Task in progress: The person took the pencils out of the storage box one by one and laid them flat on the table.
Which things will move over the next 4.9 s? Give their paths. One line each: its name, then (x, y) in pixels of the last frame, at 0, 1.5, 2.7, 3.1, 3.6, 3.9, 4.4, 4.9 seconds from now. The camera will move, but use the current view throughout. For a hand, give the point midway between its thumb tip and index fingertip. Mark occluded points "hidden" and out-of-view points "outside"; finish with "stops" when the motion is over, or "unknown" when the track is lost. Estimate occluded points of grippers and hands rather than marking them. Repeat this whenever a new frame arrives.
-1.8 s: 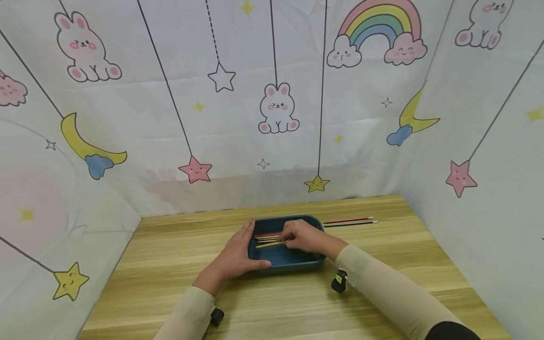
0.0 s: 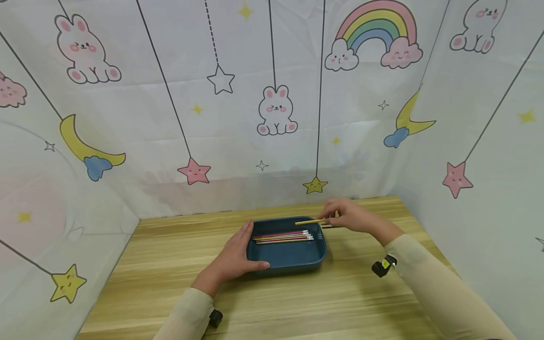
yellow striped pencil: (323, 220) (350, 219) (350, 228) stops
right hand: (315, 219) (342, 218) (342, 227) (341, 227) (340, 227) (341, 227) (340, 225) (323, 222)

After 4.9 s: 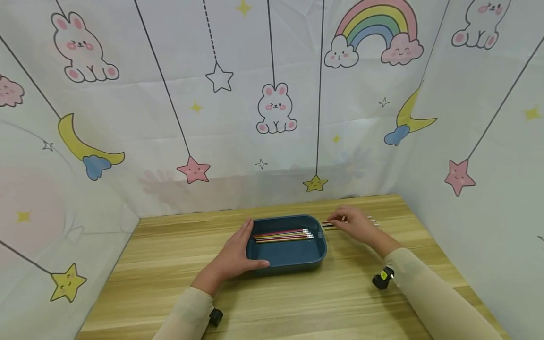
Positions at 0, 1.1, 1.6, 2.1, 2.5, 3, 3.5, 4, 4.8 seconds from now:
right hand: (323, 221) (283, 237) (278, 241) (278, 241) (278, 241) (279, 242) (278, 243) (277, 243) (279, 237)

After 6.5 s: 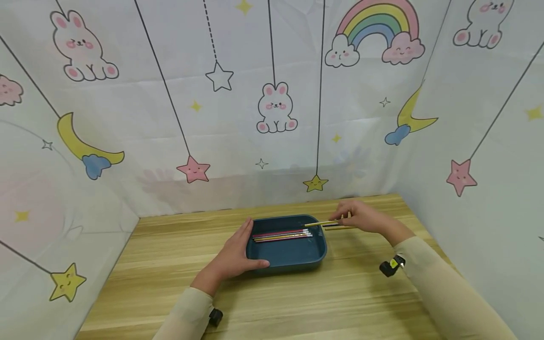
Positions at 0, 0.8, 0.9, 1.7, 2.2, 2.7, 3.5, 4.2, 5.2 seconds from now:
yellow striped pencil: (332, 222) (348, 220) (350, 221) (354, 223) (353, 227) stops
right hand: (327, 221) (343, 219) (344, 219) (348, 221) (347, 225) (346, 228) (346, 229) (347, 228) (323, 221)

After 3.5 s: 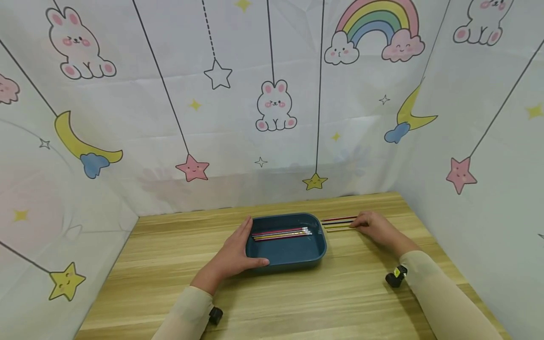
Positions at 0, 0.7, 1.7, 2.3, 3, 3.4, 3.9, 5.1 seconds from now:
right hand: (345, 227) (346, 226) (323, 219) (299, 224) (278, 235) (276, 238) stops

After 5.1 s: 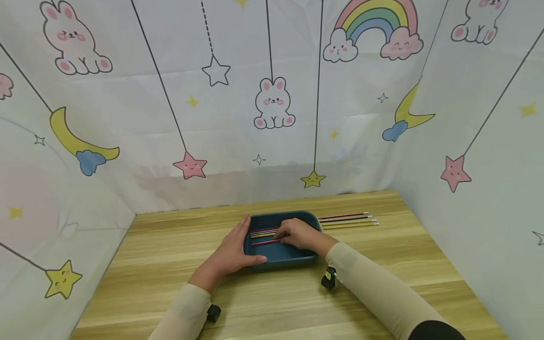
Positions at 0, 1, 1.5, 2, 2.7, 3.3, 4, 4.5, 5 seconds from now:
red striped pencil: (280, 241) (281, 238) (287, 230) (301, 223) (323, 218) (336, 216) (349, 220) (351, 225) (352, 229)
right hand: (273, 239) (272, 237) (281, 229) (297, 223) (319, 219) (332, 215) (343, 219) (344, 224) (344, 227)

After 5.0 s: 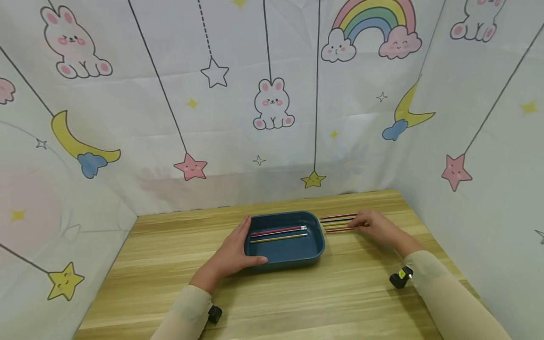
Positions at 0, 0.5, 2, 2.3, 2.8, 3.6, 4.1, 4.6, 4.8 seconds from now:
right hand: (345, 227) (344, 227) (342, 224) (327, 220) (293, 225) (275, 237) (273, 240) stops

